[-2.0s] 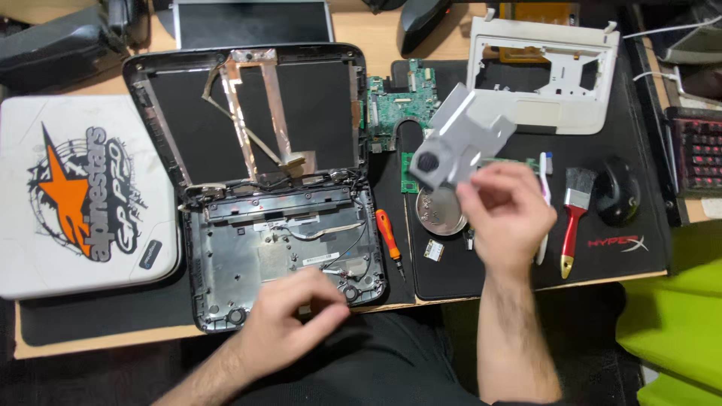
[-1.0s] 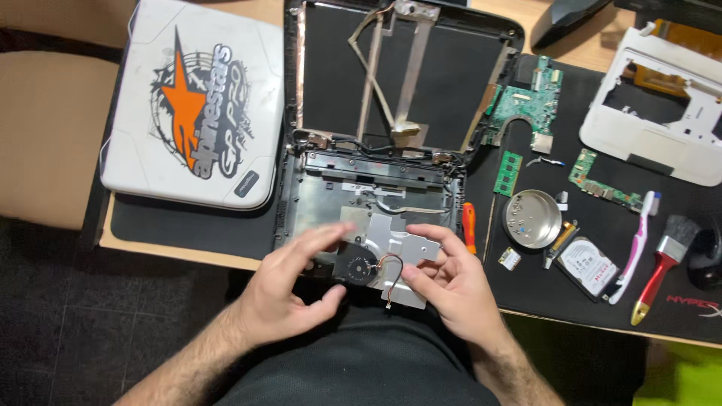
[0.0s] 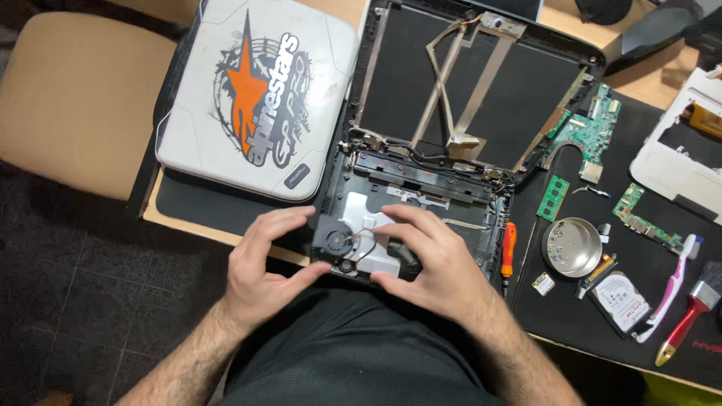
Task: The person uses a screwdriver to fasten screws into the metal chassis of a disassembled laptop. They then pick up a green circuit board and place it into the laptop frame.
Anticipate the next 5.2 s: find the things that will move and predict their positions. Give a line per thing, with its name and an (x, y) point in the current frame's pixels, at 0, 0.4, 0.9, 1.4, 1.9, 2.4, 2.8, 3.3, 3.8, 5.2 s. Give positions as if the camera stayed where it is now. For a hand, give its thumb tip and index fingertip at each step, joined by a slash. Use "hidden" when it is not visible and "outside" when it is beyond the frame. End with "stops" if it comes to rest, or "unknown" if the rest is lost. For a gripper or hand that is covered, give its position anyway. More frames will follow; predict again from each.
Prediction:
metal heatsink plate with black fan: (359, 237) (361, 220) (359, 216) (368, 217) (371, 216) (376, 207) (377, 207) (391, 222) (377, 231) (400, 223)
orange screwdriver: (508, 255) (508, 255) (508, 255) (508, 255) (508, 255) (508, 255) (508, 255) (508, 255) (508, 255) (524, 247)
left hand: (331, 259)/(304, 218) (316, 236)/(309, 211) (317, 235)/(324, 225) (328, 233)/(344, 222) (351, 226)/(366, 215) (378, 234)/(388, 213) (378, 238)/(388, 214) (372, 246)/(383, 216) (360, 248)/(330, 199) (422, 304)/(407, 224)
right hand: (374, 272)/(376, 231) (384, 253)/(376, 216) (381, 249)/(372, 212) (381, 255)/(380, 227) (395, 256)/(388, 247) (392, 259)/(387, 249) (393, 259)/(387, 249) (398, 264)/(401, 257) (400, 260)/(396, 256) (518, 267)/(533, 259)

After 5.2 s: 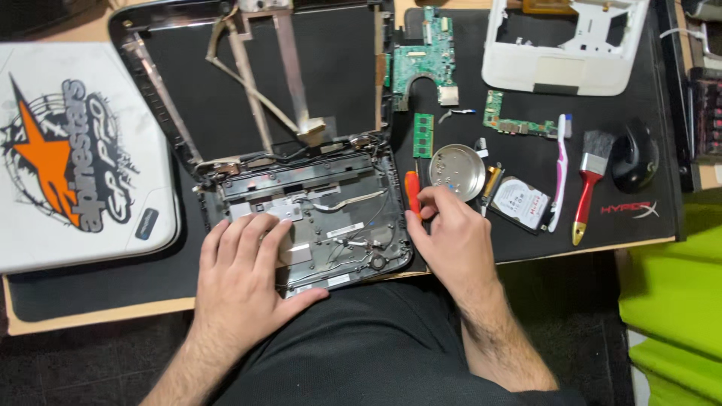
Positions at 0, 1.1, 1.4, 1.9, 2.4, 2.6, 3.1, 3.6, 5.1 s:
metal heatsink plate with black fan: (274, 226) (272, 221) (272, 224) (272, 224) (272, 225) (273, 225) (272, 226) (271, 224) (258, 221)
orange screwdriver: (413, 194) (444, 226) (463, 230) (490, 213) (471, 210) (468, 209) (475, 209) (484, 207) (310, 184)
round metal screw dish: (457, 173) (447, 181) (438, 191) stops
left hand: (328, 293)/(284, 222) (320, 288)/(286, 224) (318, 286)/(284, 225) (314, 283)/(285, 225) (312, 279)/(285, 225) (312, 278)/(284, 226) (312, 278)/(284, 226) (310, 278)/(284, 225) (277, 240)/(276, 229)
right hand: (414, 215)/(421, 203) (438, 215)/(433, 203) (435, 228)/(441, 210) (470, 209)/(474, 196) (450, 205)/(468, 200) (448, 203)/(465, 198) (457, 205)/(475, 199) (470, 203)/(487, 198) (298, 199)/(313, 173)

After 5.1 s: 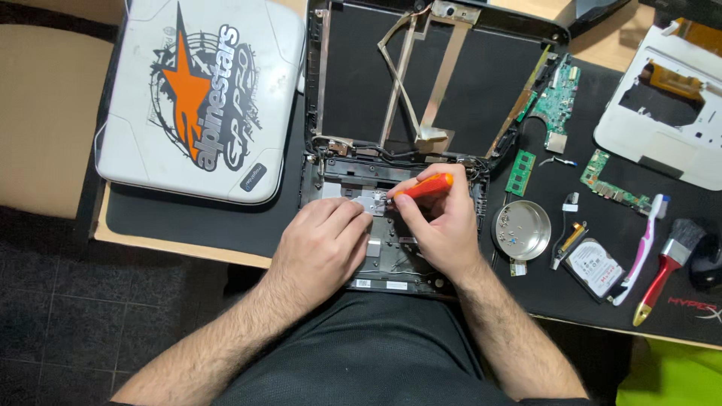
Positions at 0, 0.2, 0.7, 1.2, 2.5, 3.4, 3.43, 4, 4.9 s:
orange screwdriver: (422, 187) (428, 195) (421, 189) (418, 189) (420, 190) (420, 191) (420, 191) (406, 188) (401, 192)
right hand: (401, 197)/(422, 178) (405, 202)/(428, 184) (402, 198)/(423, 180) (399, 197)/(419, 179) (400, 197)/(420, 181) (401, 199)/(419, 181) (401, 199)/(419, 181) (389, 201)/(399, 176) (384, 204)/(395, 184)

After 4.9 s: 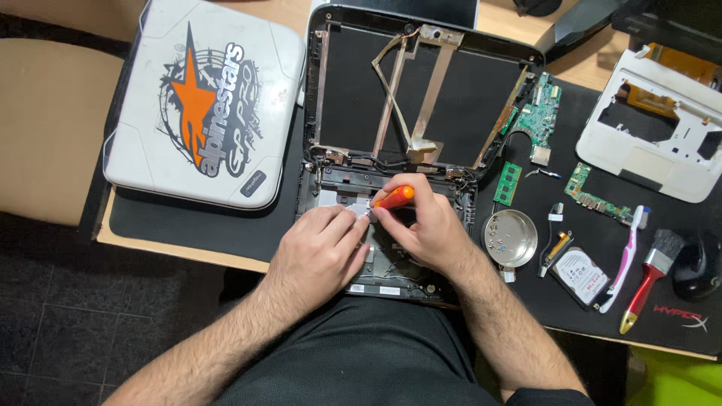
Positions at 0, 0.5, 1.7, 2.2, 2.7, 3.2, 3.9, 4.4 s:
orange screwdriver: (394, 198) (376, 204) (378, 204) (379, 204) (380, 205) (376, 205) (379, 202) (375, 207)
right hand: (377, 210)/(387, 191) (369, 214)/(370, 192) (372, 211)/(376, 192) (374, 211)/(385, 201) (373, 211)/(385, 200) (370, 212)/(378, 199) (369, 209)/(372, 192) (369, 210)/(368, 193)

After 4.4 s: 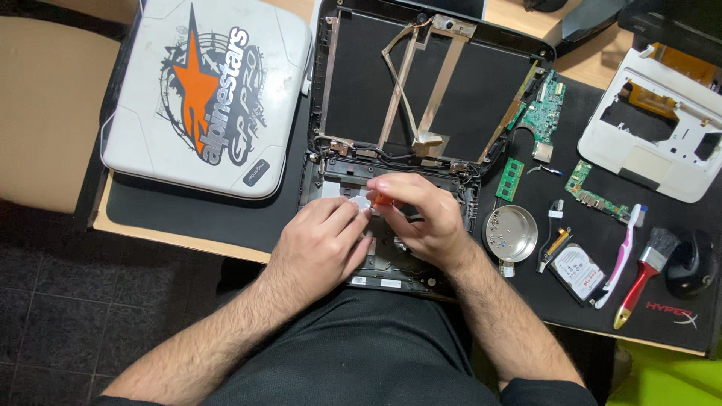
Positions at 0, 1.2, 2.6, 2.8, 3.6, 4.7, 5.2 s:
orange screwdriver: (381, 198) (388, 195) (387, 192) (386, 195) (381, 197) (387, 198) (413, 184)
right hand: (375, 202)/(375, 185) (380, 203)/(396, 188) (375, 200)/(383, 179) (373, 205)/(381, 183) (375, 206)/(380, 195) (376, 203)/(386, 190) (392, 189)/(418, 173)

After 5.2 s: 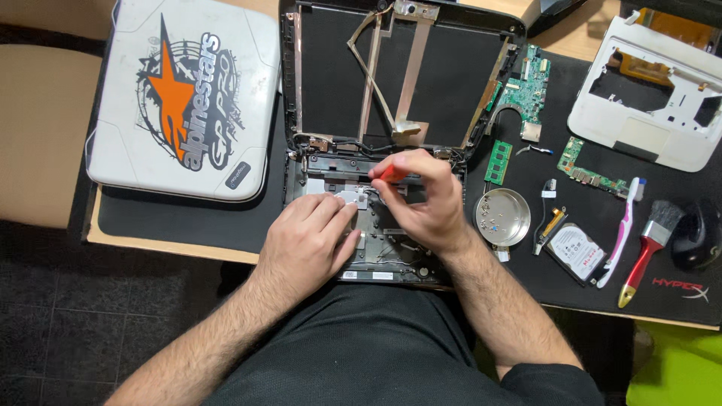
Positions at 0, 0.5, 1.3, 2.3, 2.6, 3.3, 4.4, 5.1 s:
metal heatsink plate with black fan: (342, 200) (342, 197) (349, 212) (338, 220) (335, 214) stops
orange screwdriver: (390, 174) (390, 181) (392, 183) (419, 228) (549, 225) (587, 216) (555, 210) (564, 221)
left hand: (355, 226)/(354, 207) (358, 227)/(359, 204) (350, 225)/(347, 200) (309, 231)/(295, 208) (307, 227)/(297, 214) (299, 229)/(296, 222) (300, 226)/(294, 218) (305, 223)/(299, 217)
right hand: (371, 180)/(393, 162) (373, 184)/(387, 173) (375, 186)/(389, 175) (393, 235)/(437, 208) (527, 216)/(589, 222) (580, 210)/(628, 216) (529, 209)/(585, 209) (541, 218)/(597, 219)

